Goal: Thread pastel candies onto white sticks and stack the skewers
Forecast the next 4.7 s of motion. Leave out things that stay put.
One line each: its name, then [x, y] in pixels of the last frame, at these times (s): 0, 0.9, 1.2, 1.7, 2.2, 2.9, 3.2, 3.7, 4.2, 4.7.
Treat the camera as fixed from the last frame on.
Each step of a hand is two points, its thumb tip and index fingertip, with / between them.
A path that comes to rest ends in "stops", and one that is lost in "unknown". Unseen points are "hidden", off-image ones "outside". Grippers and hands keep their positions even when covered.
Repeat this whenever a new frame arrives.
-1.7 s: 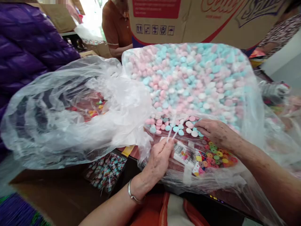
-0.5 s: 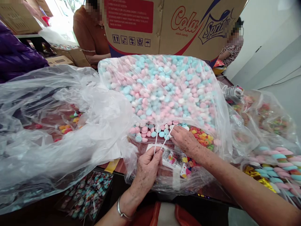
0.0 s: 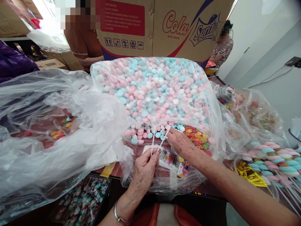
white stick: [163, 141] [171, 145] [171, 144] [169, 144] [166, 143] [164, 142] [165, 142] [166, 143] [173, 146] [172, 149]
white stick: [153, 144] [164, 144] [162, 144] [160, 145] [157, 146] [155, 146] [155, 146] [157, 147] [164, 146] [167, 147]
pair of white candies: hidden [183, 132] [183, 131] [178, 133] [166, 141] [163, 144] [163, 145] [165, 145] [169, 149] [171, 149]
red ring candy: hidden hidden hidden hidden hidden hidden hidden hidden [185, 136] [177, 145]
left hand: [158, 153]/[161, 156] [164, 155]/[167, 160] [163, 155]/[165, 160] [163, 154]/[166, 157] [162, 155]/[163, 153] [160, 153]/[161, 152] [160, 154]/[161, 153] [161, 154]/[162, 154] [164, 157]/[167, 162] [166, 157]/[170, 157]
right hand: [171, 138]/[165, 138] [184, 131]/[184, 129] [185, 131]/[184, 129] [179, 134]/[177, 129] [171, 143]/[163, 136] [189, 139]/[187, 140] [184, 140]/[181, 142] [186, 144]/[185, 147] [187, 135]/[187, 135] [177, 147]/[174, 144]

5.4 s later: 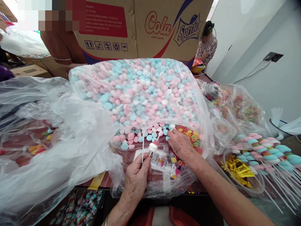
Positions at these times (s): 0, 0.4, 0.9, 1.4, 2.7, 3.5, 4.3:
white stick: [143, 149] [143, 149] [144, 149] [149, 150] [147, 152] [142, 150] [144, 150]
blue and pink candy pair: hidden hidden hidden [167, 133] [161, 134] [156, 139] [159, 139]
right hand: [171, 138]/[168, 138] [163, 131]/[160, 132] [164, 141]/[163, 139] [166, 134]/[166, 131] [164, 137]/[159, 134] [190, 139]/[186, 140] [179, 134]/[175, 136]

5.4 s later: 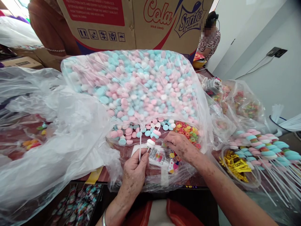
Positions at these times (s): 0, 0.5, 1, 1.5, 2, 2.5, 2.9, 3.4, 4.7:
white stick: [153, 140] [153, 140] [161, 144] [161, 144] [159, 146] [150, 140] [151, 141] [150, 140] [157, 143]
white stick: [140, 146] [140, 146] [153, 147] [153, 148] [150, 148] [136, 147] [136, 147] [135, 147] [146, 149]
pair of white candies: [150, 144] [151, 143] [158, 148] [158, 148] [156, 149] [148, 144] [148, 145] [147, 144] [154, 147]
red ring candy: [153, 139] [153, 140] [161, 144] [161, 144] [159, 146] [150, 140] [151, 141] [150, 140] [157, 143]
blue and pink candy pair: [156, 134] [156, 134] [165, 141] [165, 140] [162, 142] [152, 136] [153, 136] [152, 135] [160, 139]
green and orange ring candies: hidden hidden [174, 130] [172, 133] [165, 139] [154, 131] [156, 131] [155, 130] [164, 134]
left hand: [148, 154]/[150, 155] [147, 153]/[149, 154] [153, 157]/[156, 161] [153, 156]/[156, 159] [151, 156]/[155, 160] [145, 153]/[148, 155] [146, 153]/[148, 155] [146, 152]/[148, 154] [150, 155]/[153, 159]
right hand: [166, 142]/[164, 147] [167, 144]/[163, 147] [175, 130]/[177, 129] [173, 132]/[173, 130] [167, 141]/[162, 137] [174, 123]/[170, 122] [169, 133]/[166, 134] [163, 136]/[159, 138] [169, 127]/[168, 125]

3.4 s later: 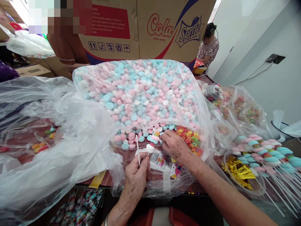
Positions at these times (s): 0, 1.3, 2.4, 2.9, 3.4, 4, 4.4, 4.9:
white stick: [152, 144] [160, 147] [156, 146] [221, 130] hidden hidden hidden hidden
white stick: [138, 151] [149, 153] [142, 150] [148, 147] [154, 145] [151, 145] [151, 147] [151, 148]
pair of white candies: [150, 148] [156, 151] [153, 150] [216, 136] hidden hidden hidden hidden
red ring candy: [152, 144] [159, 147] [156, 146] [219, 132] hidden hidden hidden hidden
blue and pink candy pair: [155, 139] [162, 143] [158, 143] [222, 128] hidden hidden hidden hidden
green and orange ring candies: [157, 134] [166, 139] [160, 139] hidden hidden hidden hidden hidden
pale blue and white candy pair: hidden [171, 133] [162, 136] [229, 119] hidden hidden hidden hidden
left hand: [148, 157]/[150, 158] [153, 159]/[155, 163] [152, 157]/[153, 157] unknown
right hand: [165, 140]/[161, 142] [172, 132]/[170, 129] [164, 139]/[160, 133] [225, 123]/[219, 113] [263, 128]/[255, 124] [170, 133]/[164, 133] [164, 132]/[163, 132] [163, 133]/[162, 133]

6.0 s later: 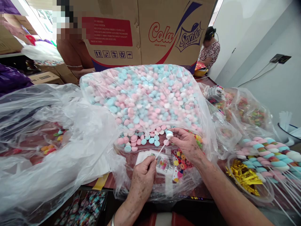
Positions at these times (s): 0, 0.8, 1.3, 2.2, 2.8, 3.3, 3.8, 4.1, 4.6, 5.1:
white stick: [160, 151] [160, 151] [159, 150] [161, 152] [167, 154] [167, 154] [167, 154] [168, 156] [164, 152] [151, 146]
white and blue candy pair: [169, 134] [166, 138] [160, 149] [164, 148] [169, 152] [169, 152] [169, 152] [170, 154] [161, 157] [149, 151]
orange-red ring candy: hidden hidden hidden hidden [178, 142] [176, 140] [176, 142] [175, 149] [163, 152] [151, 145]
left hand: [156, 160]/[160, 162] [155, 162]/[159, 162] [155, 160]/[156, 160] [156, 162]/[159, 163] [159, 164]/[162, 166] [159, 164]/[163, 165] [159, 165]/[163, 165] [159, 165]/[163, 165] [158, 162]/[160, 166] [148, 158]/[150, 160]
right hand: [168, 137]/[168, 132] [168, 140]/[163, 137] [161, 152]/[154, 149] [186, 143]/[183, 145] [181, 142]/[178, 145] [179, 143]/[175, 142] [177, 144]/[175, 142] [176, 149]/[174, 148] [170, 146]/[168, 141] [162, 139]/[160, 140]

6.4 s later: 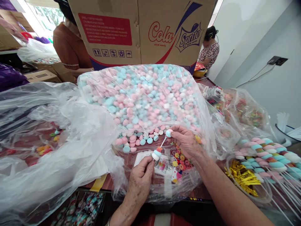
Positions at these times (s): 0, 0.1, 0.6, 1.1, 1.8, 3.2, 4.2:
white stick: [161, 147] [161, 147] [160, 148] [158, 151] [158, 150] [158, 150] [161, 157]
orange-red ring candy: [159, 149] [159, 149] [159, 150] [158, 150] [158, 150] [158, 150] [161, 156]
blue and pink candy pair: [169, 133] [168, 134] [166, 137] [160, 146] [160, 145] [161, 145] [163, 154]
right hand: [169, 132]/[171, 131] [169, 133]/[169, 131] [167, 138]/[165, 136] [162, 148]/[156, 145] [178, 145]/[178, 147] [176, 139]/[172, 140] [166, 150]/[163, 148]

